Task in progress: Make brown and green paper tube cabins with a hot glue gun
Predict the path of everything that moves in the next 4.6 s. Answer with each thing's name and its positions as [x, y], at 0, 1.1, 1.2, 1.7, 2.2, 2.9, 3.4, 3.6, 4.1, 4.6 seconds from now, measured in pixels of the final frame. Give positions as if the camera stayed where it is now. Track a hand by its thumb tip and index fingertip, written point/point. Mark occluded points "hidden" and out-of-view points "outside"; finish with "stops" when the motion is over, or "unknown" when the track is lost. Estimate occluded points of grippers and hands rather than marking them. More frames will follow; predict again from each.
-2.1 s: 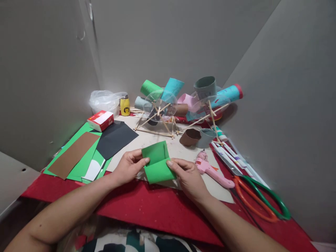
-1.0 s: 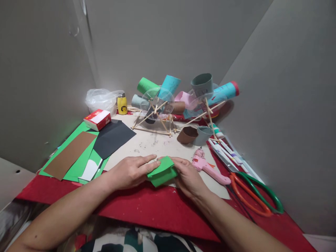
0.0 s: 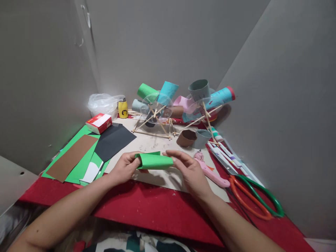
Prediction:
green paper tube: [155, 162] [167, 173] [165, 173] [161, 178] [163, 175] [162, 176] [157, 164] [151, 156] [151, 159] [153, 166]
left hand: [144, 159]/[150, 164] [149, 170]/[147, 166] [148, 167]/[144, 168] [145, 167]/[145, 169] [146, 167]/[146, 162] [152, 174]/[146, 186] [148, 162]/[147, 174] [146, 157]/[144, 167] [146, 158]/[145, 166] [138, 164]/[147, 159]
right hand: [169, 158]/[166, 154] [168, 174]/[167, 171] [168, 174]/[167, 171] [167, 179]/[161, 176] [167, 177]/[163, 172] [166, 175]/[164, 175] [166, 168]/[164, 168] [170, 163]/[166, 159] [161, 169]/[159, 175] [167, 162]/[162, 165]

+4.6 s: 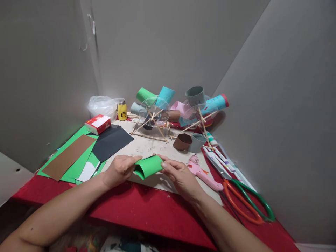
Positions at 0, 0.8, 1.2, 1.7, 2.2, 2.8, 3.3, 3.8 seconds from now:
green paper tube: [149, 167] [151, 178] [155, 177] [160, 172] [162, 164] [155, 175] [155, 172] [157, 173]
left hand: [135, 164]/[143, 159] [145, 174]/[147, 175] [153, 174]/[156, 176] [154, 158]/[155, 154] [156, 166]/[159, 162] [150, 166]/[157, 168] [144, 160]/[154, 158] [145, 161]/[153, 168]
right hand: [162, 163]/[157, 166] [156, 173]/[148, 167] [160, 173]/[150, 163] [167, 165]/[164, 167] [165, 163]/[163, 162] [156, 181]/[155, 183] [154, 178]/[152, 159] [155, 176]/[157, 172]

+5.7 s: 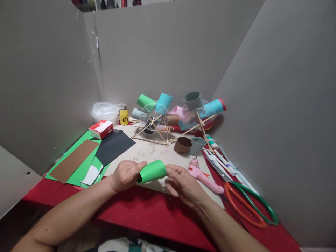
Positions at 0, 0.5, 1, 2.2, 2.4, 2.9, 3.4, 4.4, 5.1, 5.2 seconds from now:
green paper tube: [152, 172] [148, 163] [172, 149] [173, 153] [173, 153] [171, 153] [175, 151] [187, 157] [140, 148] [140, 149]
left hand: [140, 171]/[148, 164] [139, 160]/[143, 164] [165, 145]/[168, 148] [171, 146]/[174, 150] [170, 147]/[173, 150] [169, 146]/[170, 150] [173, 145]/[173, 149] [171, 146]/[169, 156] [134, 145]/[137, 150] [134, 146]/[136, 151]
right hand: [164, 169]/[161, 176] [165, 164]/[163, 154] [163, 192]/[152, 185] [179, 156]/[176, 147] [177, 156]/[176, 151] [176, 157]/[175, 155] [183, 153]/[180, 141] [189, 170]/[186, 176] [145, 159]/[145, 159] [146, 158]/[147, 162]

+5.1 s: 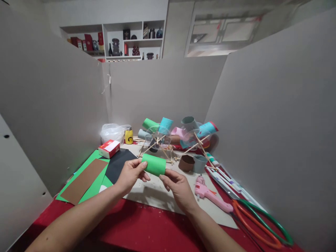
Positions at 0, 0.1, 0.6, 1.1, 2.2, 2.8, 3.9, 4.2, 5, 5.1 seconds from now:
green paper tube: [154, 165] [154, 166] [153, 168] [152, 170] [156, 171] stops
left hand: [150, 162]/[151, 167] [150, 163]/[150, 169] [149, 166]/[148, 172] [148, 168]/[148, 174] [149, 172]/[151, 175] [148, 172]/[148, 182] [148, 171]/[147, 176] [149, 172]/[150, 175] [150, 172]/[151, 173] [150, 172]/[152, 178]
right hand: [160, 175]/[158, 176] [160, 174]/[160, 179] [166, 170]/[163, 179] [161, 177]/[160, 184] [163, 174]/[162, 183] [162, 176]/[165, 190] [165, 178]/[162, 181] [165, 179]/[163, 183] [164, 176]/[166, 187] [163, 176]/[166, 188]

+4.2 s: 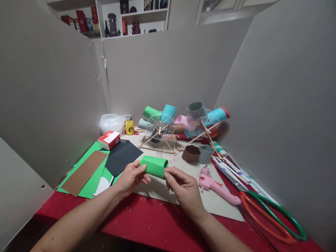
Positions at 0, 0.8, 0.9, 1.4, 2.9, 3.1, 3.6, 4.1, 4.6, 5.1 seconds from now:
left hand: [148, 165]/[149, 168] [148, 165]/[150, 166] [148, 165]/[151, 171] [144, 161]/[146, 166] [148, 170]/[150, 164] [147, 173]/[152, 168] [148, 172]/[149, 175] [148, 167]/[148, 175] [151, 170]/[151, 175] [150, 170]/[149, 174]
right hand: [164, 173]/[162, 177] [164, 170]/[166, 181] [163, 170]/[166, 182] [161, 171]/[159, 170] [164, 169]/[167, 180] [165, 167]/[166, 176] [164, 169]/[166, 178] [163, 171]/[165, 179] [163, 170]/[167, 181] [164, 171]/[166, 181]

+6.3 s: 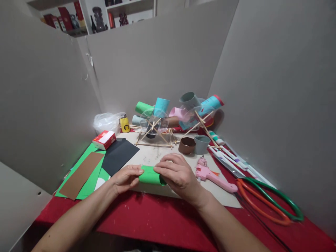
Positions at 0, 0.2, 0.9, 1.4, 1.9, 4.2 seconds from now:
green paper tube: [152, 176] [152, 174] [149, 174] [150, 172] [143, 165] [148, 178]
left hand: [144, 171]/[141, 175] [140, 164]/[141, 169] [145, 174]/[146, 178] [145, 174]/[146, 178] [143, 166]/[148, 163] [139, 176]/[136, 185]
right hand: [160, 171]/[152, 170] [164, 166]/[157, 166] [154, 169]/[154, 172] [154, 167]/[154, 175] [165, 157]/[159, 164] unknown

